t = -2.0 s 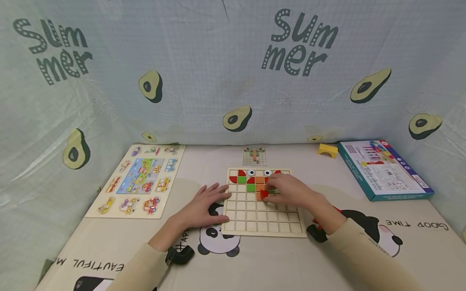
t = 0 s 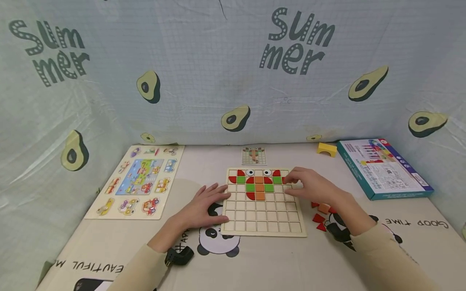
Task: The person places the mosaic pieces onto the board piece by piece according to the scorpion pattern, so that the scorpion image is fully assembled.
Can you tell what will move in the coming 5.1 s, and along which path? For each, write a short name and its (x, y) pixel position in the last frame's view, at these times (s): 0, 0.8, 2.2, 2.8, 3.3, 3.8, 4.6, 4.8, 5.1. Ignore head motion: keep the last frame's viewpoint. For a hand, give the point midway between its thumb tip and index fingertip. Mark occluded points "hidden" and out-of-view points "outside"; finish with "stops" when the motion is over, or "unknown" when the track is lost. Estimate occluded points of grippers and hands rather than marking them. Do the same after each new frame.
red quarter-circle tile: hidden hidden (330, 203) (329, 201) (326, 198) (301, 193) (273, 195) stops
right hand: (281, 189) (324, 205) (324, 206) (323, 204) (319, 201) (296, 195) (268, 198) (268, 198) (274, 199)

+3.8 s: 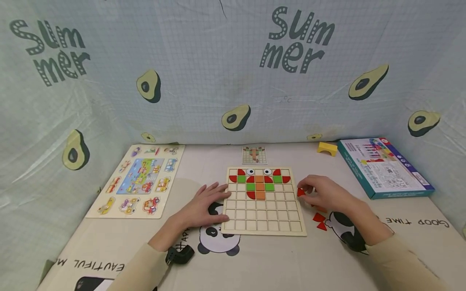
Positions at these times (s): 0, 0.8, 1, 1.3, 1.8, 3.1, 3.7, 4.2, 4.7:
red quarter-circle tile: (301, 192) (273, 194) (274, 194) (274, 196) (271, 197) stops
right hand: (297, 194) (268, 197) (269, 197) (274, 198) (273, 202) (267, 198) (263, 198) (264, 197) (277, 190)

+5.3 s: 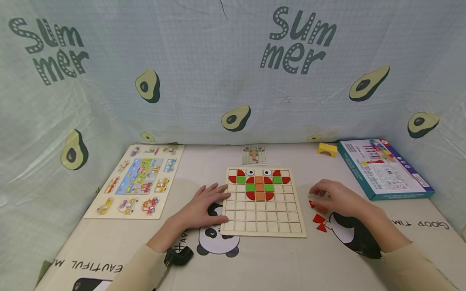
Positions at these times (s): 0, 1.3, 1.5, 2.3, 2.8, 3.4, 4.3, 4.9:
orange square tile: hidden (282, 199) (268, 202) (260, 206) stops
right hand: (306, 199) (278, 201) (264, 204) (257, 207) (264, 203) (294, 198) (312, 208) (312, 218)

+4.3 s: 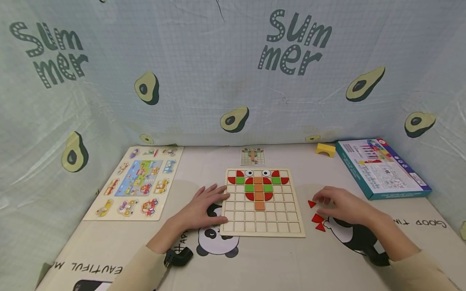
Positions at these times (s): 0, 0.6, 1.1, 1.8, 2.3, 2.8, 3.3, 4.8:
red quarter-circle tile: (317, 218) (317, 218) (315, 217) (293, 210) (271, 211) (261, 215) stops
right hand: (310, 208) (311, 218) (311, 218) (292, 213) (270, 215) (261, 217) (262, 218) (306, 205)

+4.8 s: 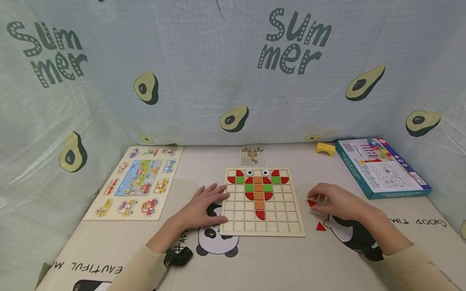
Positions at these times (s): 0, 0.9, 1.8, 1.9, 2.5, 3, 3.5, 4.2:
red triangle tile: (311, 203) (305, 200) (271, 214) stops
right hand: (306, 204) (303, 203) (268, 216) (267, 217) (267, 217) (268, 217) (267, 218) (287, 212)

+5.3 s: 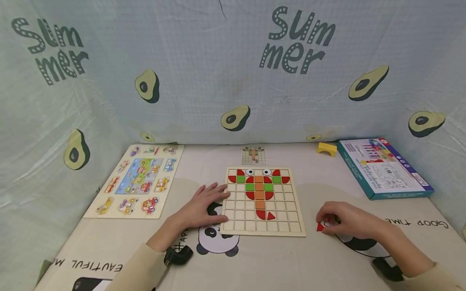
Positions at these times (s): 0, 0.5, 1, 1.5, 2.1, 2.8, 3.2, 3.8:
red triangle tile: (320, 227) (299, 224) (275, 223) stops
right hand: (315, 228) (295, 225) (273, 225) (273, 224) (271, 226) (269, 226) (269, 226) (273, 219)

